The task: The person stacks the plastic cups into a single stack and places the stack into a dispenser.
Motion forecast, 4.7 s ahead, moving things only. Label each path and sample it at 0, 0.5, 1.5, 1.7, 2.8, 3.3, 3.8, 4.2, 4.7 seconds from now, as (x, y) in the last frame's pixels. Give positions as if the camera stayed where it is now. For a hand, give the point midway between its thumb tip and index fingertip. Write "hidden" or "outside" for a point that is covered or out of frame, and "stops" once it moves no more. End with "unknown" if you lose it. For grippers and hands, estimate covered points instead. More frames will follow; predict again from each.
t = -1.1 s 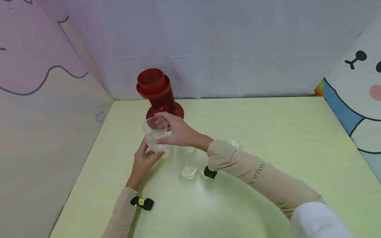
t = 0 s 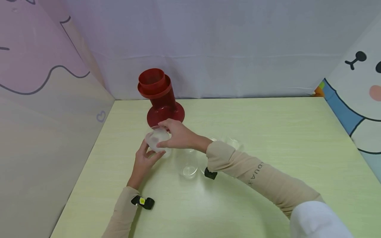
right hand: (156, 135) (156, 138) (171, 137) (177, 138) (206, 148) (213, 151) (221, 155) (228, 156) (232, 158)

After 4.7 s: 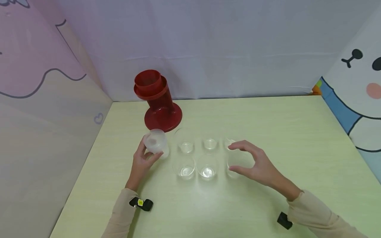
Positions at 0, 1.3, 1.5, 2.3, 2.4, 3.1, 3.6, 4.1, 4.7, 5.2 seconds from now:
clear plastic cup: (238, 165) (238, 165) (238, 166) (236, 165) (236, 165) (237, 163) (237, 162) (237, 160) (234, 157) (230, 155)
right hand: (228, 158) (236, 162) (236, 164) (234, 165) (234, 165) (234, 164) (234, 163) (233, 161) (230, 158) (226, 156)

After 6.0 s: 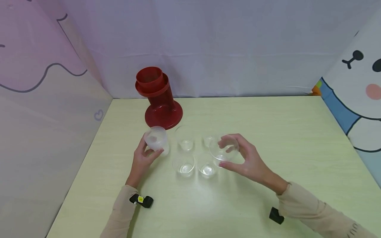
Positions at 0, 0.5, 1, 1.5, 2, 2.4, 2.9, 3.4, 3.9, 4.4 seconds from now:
clear plastic cup: (224, 150) (219, 146) (214, 143) (209, 140) (203, 135) (198, 129) (189, 127) (183, 125) (179, 124) (174, 122)
right hand: (219, 152) (215, 149) (211, 145) (205, 142) (200, 137) (194, 131) (187, 128) (181, 126) (176, 125) (172, 123)

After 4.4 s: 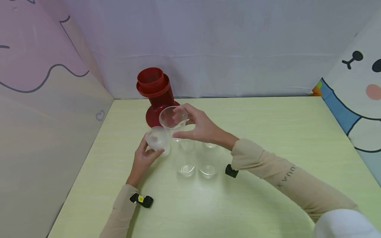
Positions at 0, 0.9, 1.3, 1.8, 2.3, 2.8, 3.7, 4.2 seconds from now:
clear plastic cup: (174, 122) (164, 120) (159, 121) (155, 123) (154, 127) (156, 132) (157, 137) (157, 137)
right hand: (173, 123) (162, 121) (158, 122) (154, 123) (152, 125) (152, 129) (155, 133) (157, 135)

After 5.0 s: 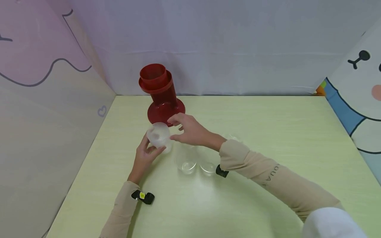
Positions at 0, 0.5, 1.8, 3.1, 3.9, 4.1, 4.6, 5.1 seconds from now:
right hand: (168, 130) (173, 133) (185, 143) (193, 154) (200, 160) (201, 160) (204, 160) (207, 163)

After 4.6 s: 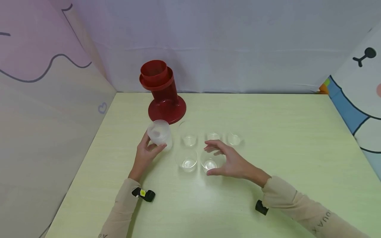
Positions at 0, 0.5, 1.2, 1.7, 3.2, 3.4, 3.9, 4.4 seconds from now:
clear plastic cup: (212, 161) (212, 161) (212, 160) (212, 158) (211, 153) (210, 152) (209, 147) (208, 144)
right hand: (204, 158) (208, 161) (208, 160) (206, 158) (205, 154) (204, 152) (202, 148) (201, 146)

